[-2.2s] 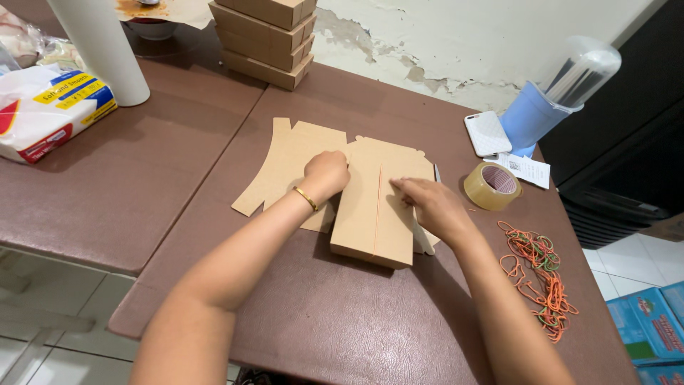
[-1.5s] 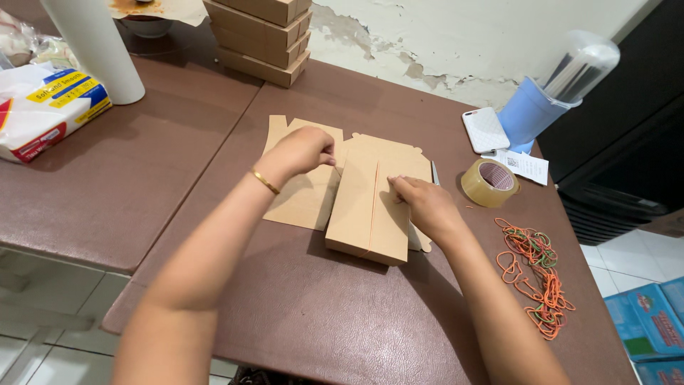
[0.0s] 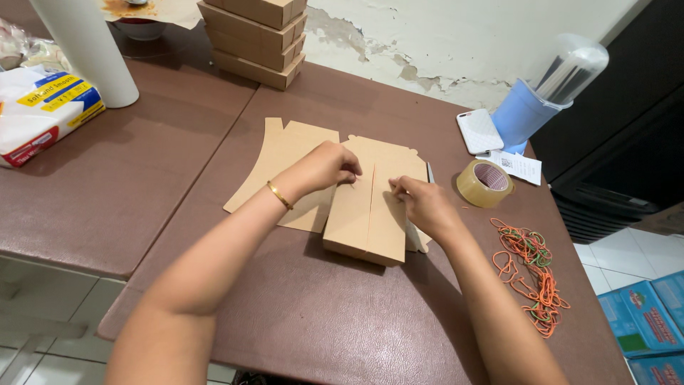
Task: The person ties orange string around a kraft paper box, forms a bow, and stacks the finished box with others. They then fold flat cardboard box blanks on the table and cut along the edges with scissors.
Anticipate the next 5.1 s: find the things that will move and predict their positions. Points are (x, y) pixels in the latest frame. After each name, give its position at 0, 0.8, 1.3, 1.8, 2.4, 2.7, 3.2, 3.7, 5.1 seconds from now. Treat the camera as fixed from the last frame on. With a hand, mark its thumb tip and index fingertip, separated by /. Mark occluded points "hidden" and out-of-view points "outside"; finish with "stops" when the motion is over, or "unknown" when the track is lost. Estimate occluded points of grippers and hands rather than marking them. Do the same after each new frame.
closed kraft paper box: (368, 212) (362, 210) (378, 215) (374, 221) (374, 223) (368, 223) (363, 224) (364, 225) (371, 227)
left hand: (353, 179)/(355, 173) (361, 177)/(362, 173) (373, 182)/(371, 177) (381, 185)/(381, 181) (381, 182)/(382, 178) (379, 180)/(375, 180) (376, 178)/(374, 181) (375, 186)/(374, 187) (379, 186)/(375, 188)
right hand: (401, 195)/(399, 192) (397, 187)/(395, 184) (398, 182)/(397, 177) (391, 183)/(392, 178) (389, 184)/(389, 180) (387, 186)/(388, 181) (383, 186)/(385, 181) (391, 183)/(392, 183) (387, 189)/(387, 189)

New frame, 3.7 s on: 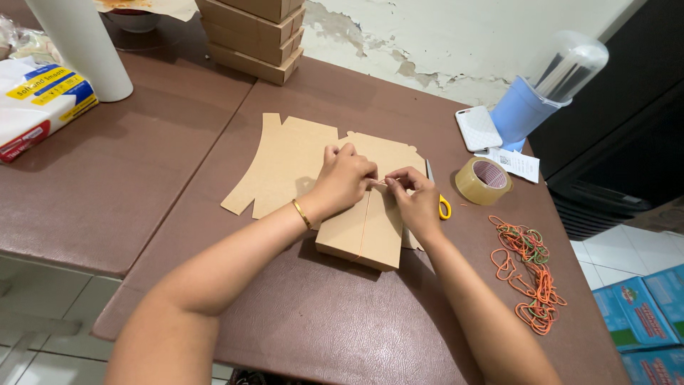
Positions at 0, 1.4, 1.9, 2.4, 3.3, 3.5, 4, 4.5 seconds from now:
closed kraft paper box: (361, 221) (368, 223) (371, 224) (374, 220) (373, 208) stops
short piece of orange string: (381, 182) (379, 180) (378, 183) (381, 178) (376, 178) (371, 178) stops
left hand: (373, 182)/(371, 182) (376, 181)/(373, 184) (379, 181)/(377, 182) (377, 176)/(372, 179) (361, 173)/(359, 169) (362, 173)/(360, 171) stops
right hand: (389, 179)/(390, 179) (384, 184)/(385, 184) (377, 192)/(385, 187) (390, 178)/(390, 177) (387, 180)/(393, 178) (380, 183)/(380, 179) (375, 172)/(379, 170) (372, 176)/(370, 174)

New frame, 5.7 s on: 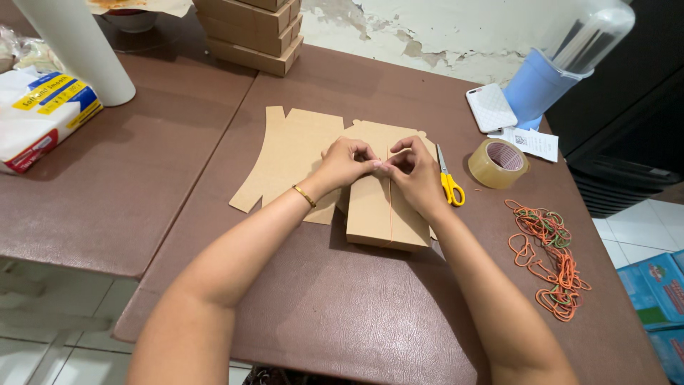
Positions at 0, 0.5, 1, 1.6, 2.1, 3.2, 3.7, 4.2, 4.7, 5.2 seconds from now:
short piece of orange string: (383, 166) (383, 165) (385, 165) (378, 167) (383, 167) (418, 164) (427, 181) stops
left hand: (379, 164)/(373, 165) (380, 167)/(373, 167) (382, 166)/(375, 166) (379, 167)/(374, 168) (379, 167)/(370, 165) (363, 148)/(358, 150) (364, 149)/(352, 124) (356, 131)/(354, 133) (386, 150)/(381, 140) (363, 164)/(333, 163)
right hand: (382, 164)/(396, 151) (385, 166)/(386, 163) (388, 164)/(388, 165) (379, 169)/(386, 166) (391, 166)/(394, 164) (425, 165)/(423, 162) (431, 172)/(429, 181) (438, 150)/(435, 146) (427, 159)/(427, 162) (441, 170)/(448, 186)

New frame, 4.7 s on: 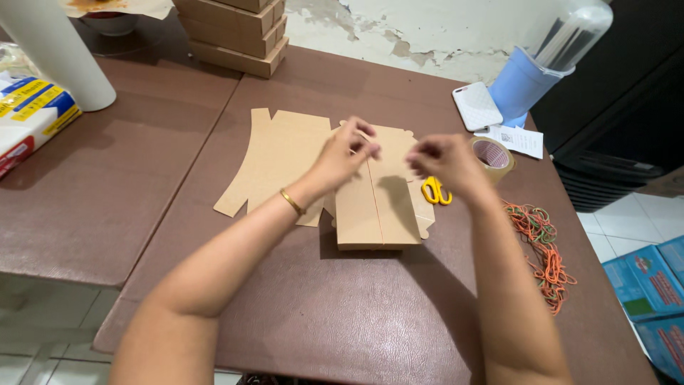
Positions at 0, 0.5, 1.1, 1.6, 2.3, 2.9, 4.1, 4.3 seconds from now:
closed kraft paper box: (376, 196) (374, 199) (324, 141) (363, 182) (339, 173) (322, 124) (353, 185) (351, 189)
short piece of orange string: (410, 181) (410, 181) (389, 186) (527, 165) (557, 183) (542, 189) (536, 170) (531, 167)
left hand: (372, 149)/(366, 140) (350, 163)/(320, 163) (295, 99)/(306, 116) (342, 131)/(342, 146) (320, 127)/(328, 140) (272, 104)/(294, 110) (334, 139)/(313, 115) (369, 132)/(354, 115)
right hand: (413, 157)/(412, 161) (428, 169)/(435, 185) (409, 183)/(406, 180) (540, 156)/(538, 161) (568, 177)/(560, 177) (551, 185)/(546, 179) (551, 169)/(547, 169) (545, 165)/(539, 164)

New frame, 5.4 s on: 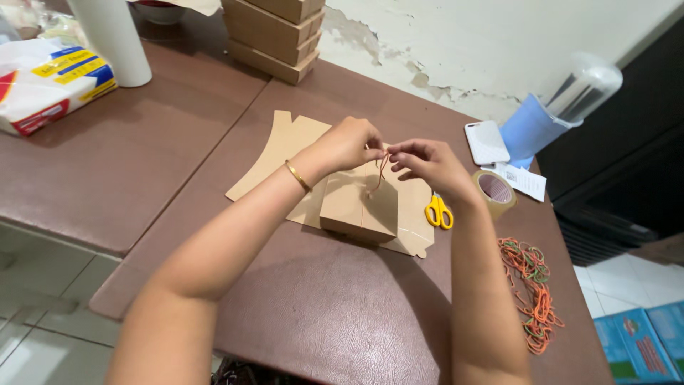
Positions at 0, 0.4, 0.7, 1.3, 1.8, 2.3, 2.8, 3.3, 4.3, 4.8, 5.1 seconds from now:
short piece of orange string: (382, 166) (364, 159) (365, 157) (370, 155) (362, 160) (364, 166) (363, 166) (374, 151) (366, 147) (371, 149) (372, 151)
left hand: (383, 153)/(379, 149) (369, 140)/(368, 150) (362, 142)/(358, 159) (361, 138)/(361, 150) (357, 141)/(346, 166) (354, 147)/(342, 166) (365, 154)/(365, 145) (369, 129)/(366, 130) (366, 146)/(366, 142) (366, 149)/(364, 146) (365, 152)/(361, 150)
right hand: (400, 157)/(391, 153) (403, 148)/(399, 142) (369, 151)/(367, 146) (371, 143)/(373, 141) (361, 150)/(365, 145) (363, 151)/(362, 145) (369, 153)/(367, 150) (381, 133)/(376, 137) (378, 146)/(378, 136) (378, 152)/(377, 149) (378, 158)/(374, 154)

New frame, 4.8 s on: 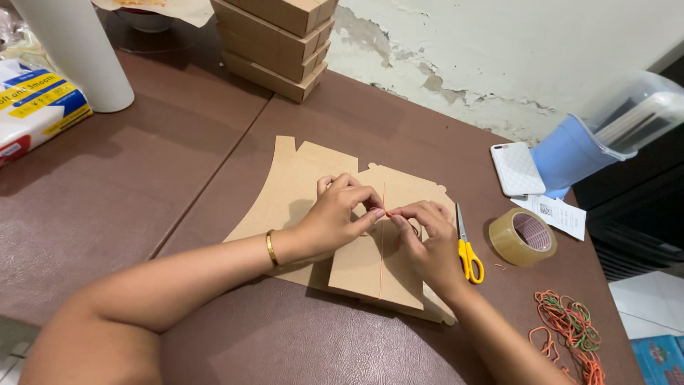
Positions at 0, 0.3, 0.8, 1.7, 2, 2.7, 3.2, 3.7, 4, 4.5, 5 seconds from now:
short piece of orange string: (387, 216) (388, 218) (388, 216) (385, 217) (384, 220) (375, 228) (381, 221) (381, 222) (382, 224) stops

